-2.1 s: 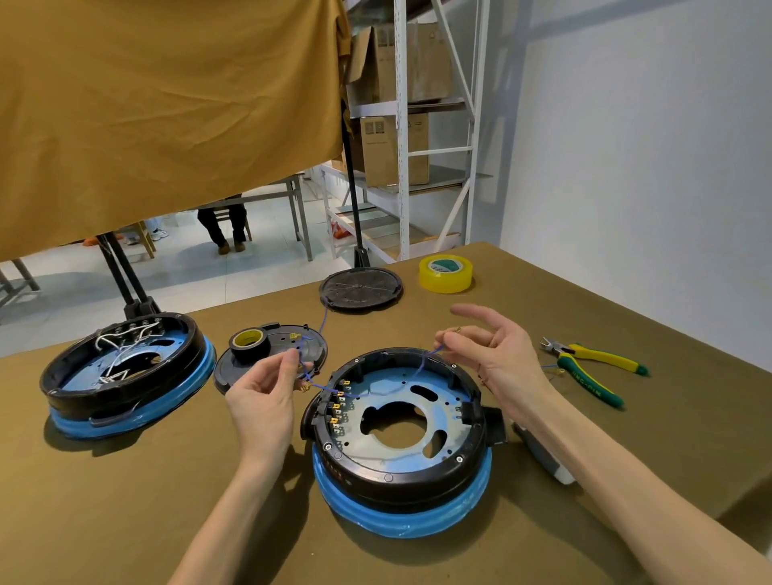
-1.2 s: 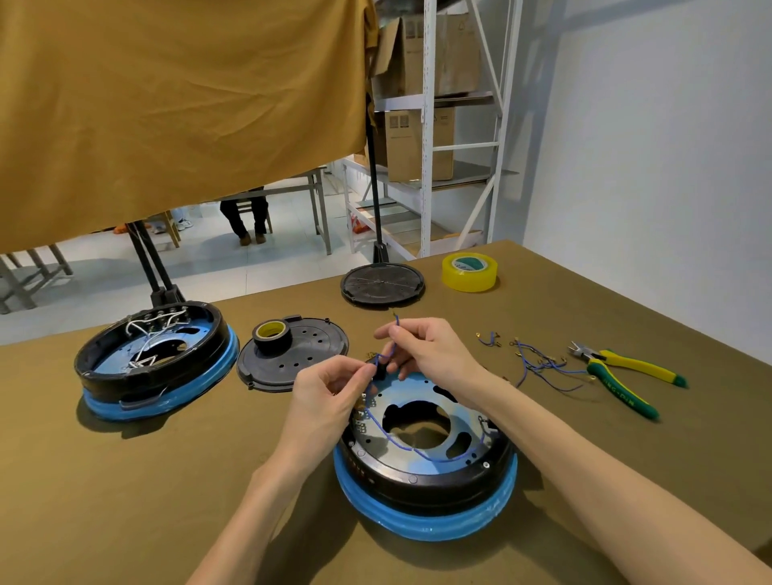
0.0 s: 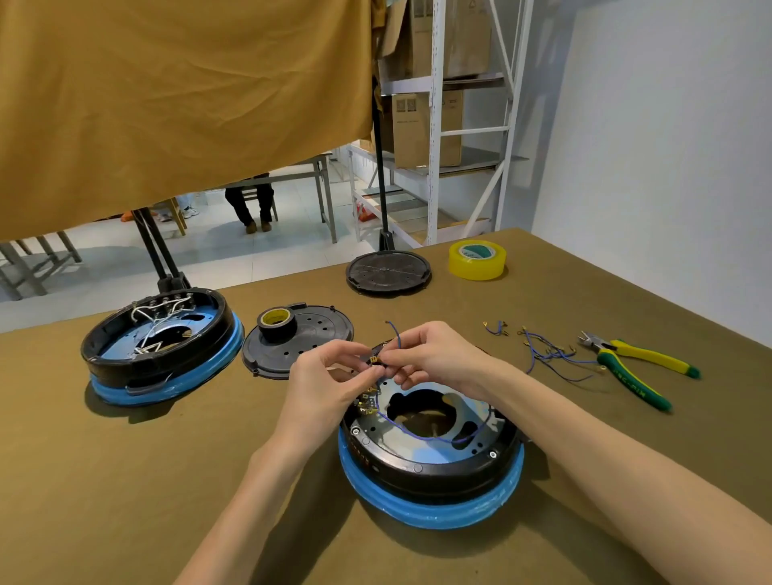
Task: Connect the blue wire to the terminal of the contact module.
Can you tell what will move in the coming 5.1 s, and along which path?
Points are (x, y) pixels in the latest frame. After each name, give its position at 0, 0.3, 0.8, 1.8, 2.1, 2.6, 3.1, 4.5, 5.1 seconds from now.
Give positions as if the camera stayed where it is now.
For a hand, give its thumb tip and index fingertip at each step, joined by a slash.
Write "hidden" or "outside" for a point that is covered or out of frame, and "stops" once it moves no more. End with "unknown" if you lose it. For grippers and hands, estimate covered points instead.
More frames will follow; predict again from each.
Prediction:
blue wire with brass terminals: (396, 425) (406, 433) (408, 438) (403, 429) (397, 433) (395, 427) (398, 434) (398, 424) (417, 461)
round black and blue housing with contact module: (429, 432) (429, 432) (431, 431) (430, 431) (430, 431) (429, 430) (430, 432) (431, 433) (459, 478)
left hand: (381, 368)/(370, 348) (359, 361)/(356, 341) (352, 367)/(360, 354) (351, 367)/(355, 356) (358, 365)/(353, 358) (357, 365)/(355, 355) (357, 365)/(355, 357) (357, 366)/(356, 361) (391, 388)/(387, 380)
right hand: (382, 358)/(379, 363) (395, 368)/(396, 373) (387, 380)/(392, 387) (388, 380)/(390, 385) (384, 380)/(388, 385) (386, 381)/(387, 386) (385, 379)/(385, 385) (385, 381)/(387, 387) (410, 413)/(410, 418)

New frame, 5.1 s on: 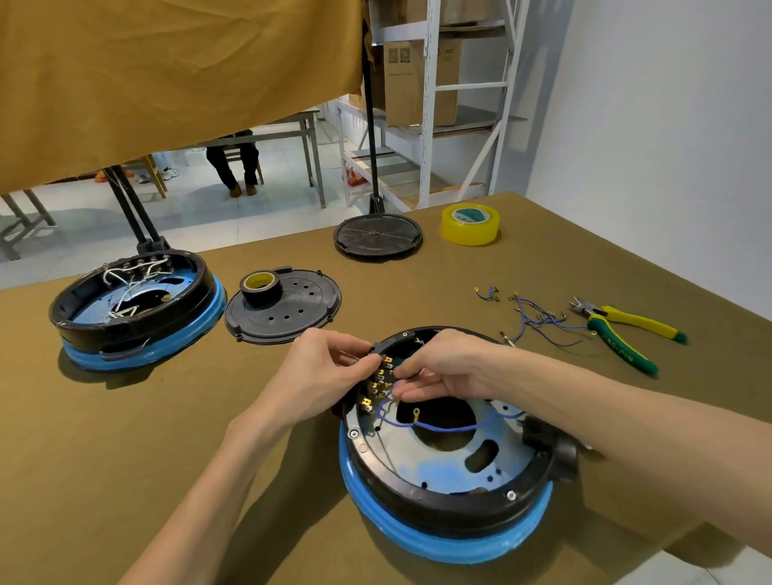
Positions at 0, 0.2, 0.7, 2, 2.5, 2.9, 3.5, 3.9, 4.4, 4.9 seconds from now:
blue wire with brass terminals: (404, 425) (424, 445) (417, 492) (416, 482) (412, 469) (414, 480) (412, 461) (408, 474) (416, 475) (420, 482)
round black and blue housing with contact module: (446, 441) (443, 473) (446, 490) stops
left hand: (378, 353)/(374, 345) (387, 361)/(392, 353) (394, 365)/(399, 359) stops
right hand: (397, 378)/(397, 383) (405, 396)/(399, 407) (419, 409)/(413, 415) (413, 402)/(411, 409) (410, 404)/(410, 413) (415, 403)/(411, 406) (408, 398)/(406, 403) (423, 398)/(423, 401) (400, 402)/(395, 403) (402, 405)/(404, 403)

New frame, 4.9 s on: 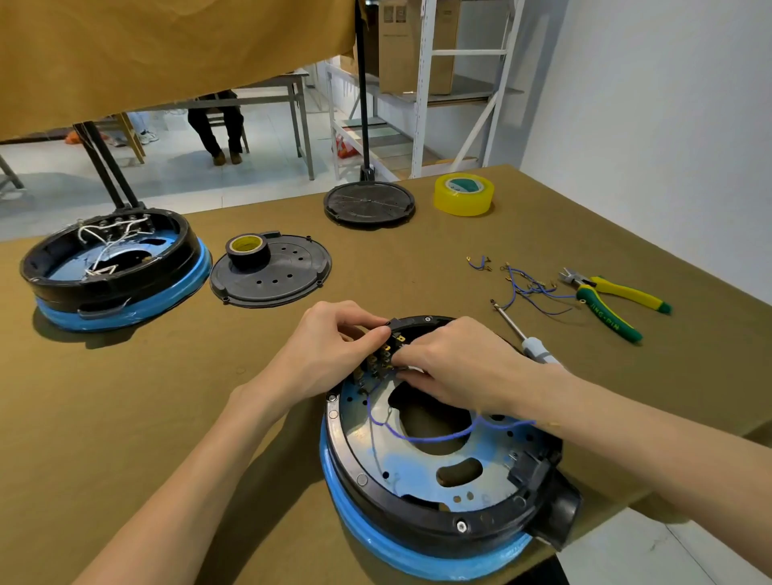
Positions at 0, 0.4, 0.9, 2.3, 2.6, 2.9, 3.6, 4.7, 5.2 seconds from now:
blue wire with brass terminals: (410, 439) (416, 444) (432, 422) (439, 448) (443, 454) (441, 448) (438, 442) (438, 431) (422, 455)
left hand: (386, 325)/(392, 324) (389, 330)/(390, 315) (394, 352)/(392, 353) (397, 381)/(399, 381) (398, 385)/(394, 391) (390, 358)/(398, 360) (391, 357)/(395, 327) stops
right hand: (394, 365)/(396, 364) (385, 362)/(384, 358) (403, 361)/(400, 365) (391, 360)/(393, 359) (395, 360)/(406, 364) (401, 366)/(412, 373) (401, 360)/(415, 374) (432, 367)/(432, 375) (425, 368)/(432, 374)

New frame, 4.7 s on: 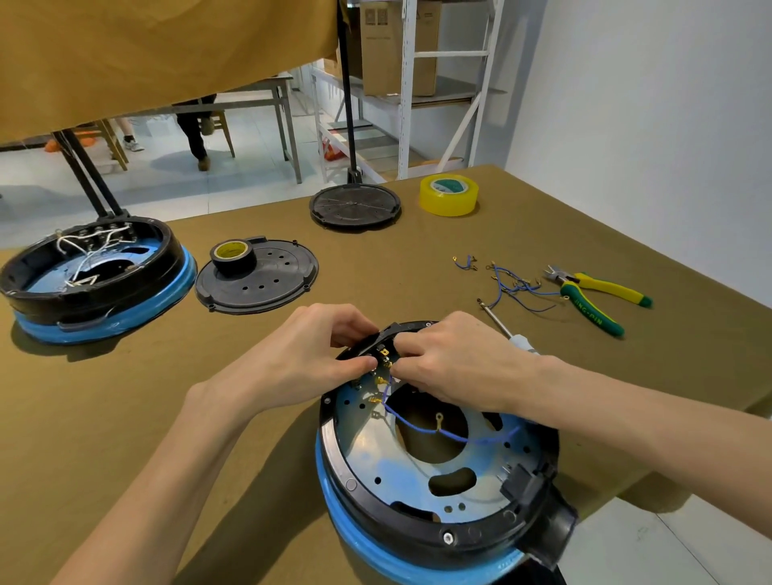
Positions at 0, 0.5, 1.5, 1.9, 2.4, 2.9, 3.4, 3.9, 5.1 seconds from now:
blue wire with brass terminals: (426, 432) (411, 456) (403, 470) (419, 391) (406, 413) (493, 343) (488, 345) (494, 347) (422, 416)
round black and blue housing with contact module: (437, 450) (435, 449) (436, 453) (435, 411) stops
left hand: (377, 357)/(382, 331) (376, 359)/(381, 330) (378, 361)/(380, 331) (375, 355)/(360, 321) (346, 379)/(366, 332) (350, 375)/(354, 333) (350, 377)/(353, 337) stops
right hand: (419, 368)/(419, 376) (412, 369)/(418, 375) (389, 374)/(391, 380) (384, 356)/(377, 358) (372, 381)/(368, 386) (365, 386)/(364, 385) (363, 381)/(359, 379) (370, 375)/(369, 383) (373, 388)/(376, 390)

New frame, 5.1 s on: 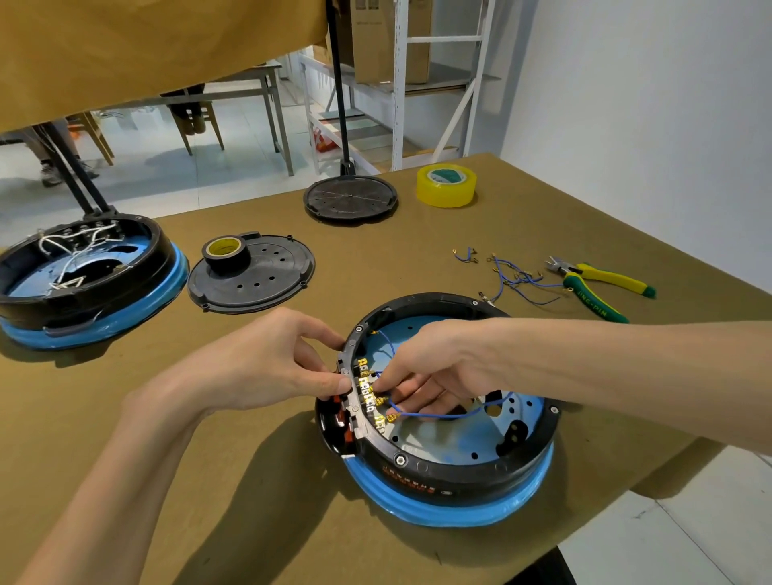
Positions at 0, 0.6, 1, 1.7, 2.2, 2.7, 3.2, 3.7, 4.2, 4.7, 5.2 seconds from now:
blue wire with brass terminals: (428, 416) (429, 422) (430, 420) (430, 422) (429, 424) (430, 432) (429, 436) (431, 430) stops
left hand: (356, 382)/(352, 340) (357, 383)/(351, 341) (356, 384)/(350, 343) (352, 386)/(344, 352) (353, 386)/(343, 354) (351, 386)/(343, 355) (355, 383)/(345, 353) (340, 400)/(350, 355) (343, 398)/(344, 369) (341, 395)/(345, 367) (340, 371)/(348, 363)
right hand: (377, 388)/(380, 390) (378, 395)/(379, 396) (385, 392)/(381, 394) (380, 397)/(382, 400) (379, 398)/(407, 380) (376, 399)/(403, 387) (371, 397)/(394, 386) (379, 396)/(403, 390) (381, 399)/(397, 389) (380, 398)/(394, 391) (376, 378)/(378, 374)

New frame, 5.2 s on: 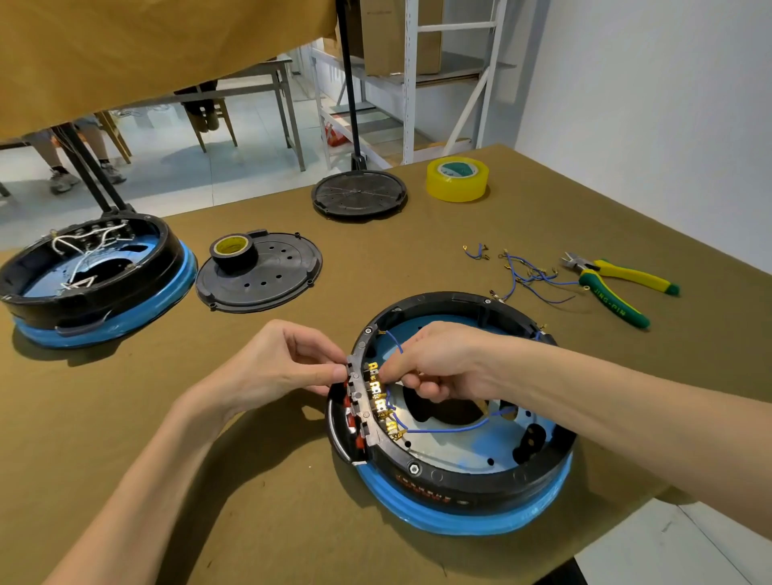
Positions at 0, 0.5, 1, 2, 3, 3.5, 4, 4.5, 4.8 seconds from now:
blue wire with brass terminals: (434, 431) (426, 405) (423, 417) (355, 460) (321, 452) (321, 471) (325, 459) (328, 456) (318, 464)
round black and blue housing with contact module: (456, 410) (448, 395) (446, 415) (414, 442) (382, 438) stops
left hand: (343, 373)/(352, 365) (342, 326)/(352, 324) (376, 337)/(369, 296) (379, 362)/(345, 322) (391, 354)/(391, 347) (381, 361)/(396, 354) (374, 355)/(394, 348) (382, 356)/(393, 338) (375, 361)/(397, 348)
right hand: (381, 381)/(383, 377) (384, 344)/(389, 354) (425, 293)/(438, 293) (382, 339)/(366, 316) (424, 321)/(396, 305) (423, 322)/(398, 312) stops

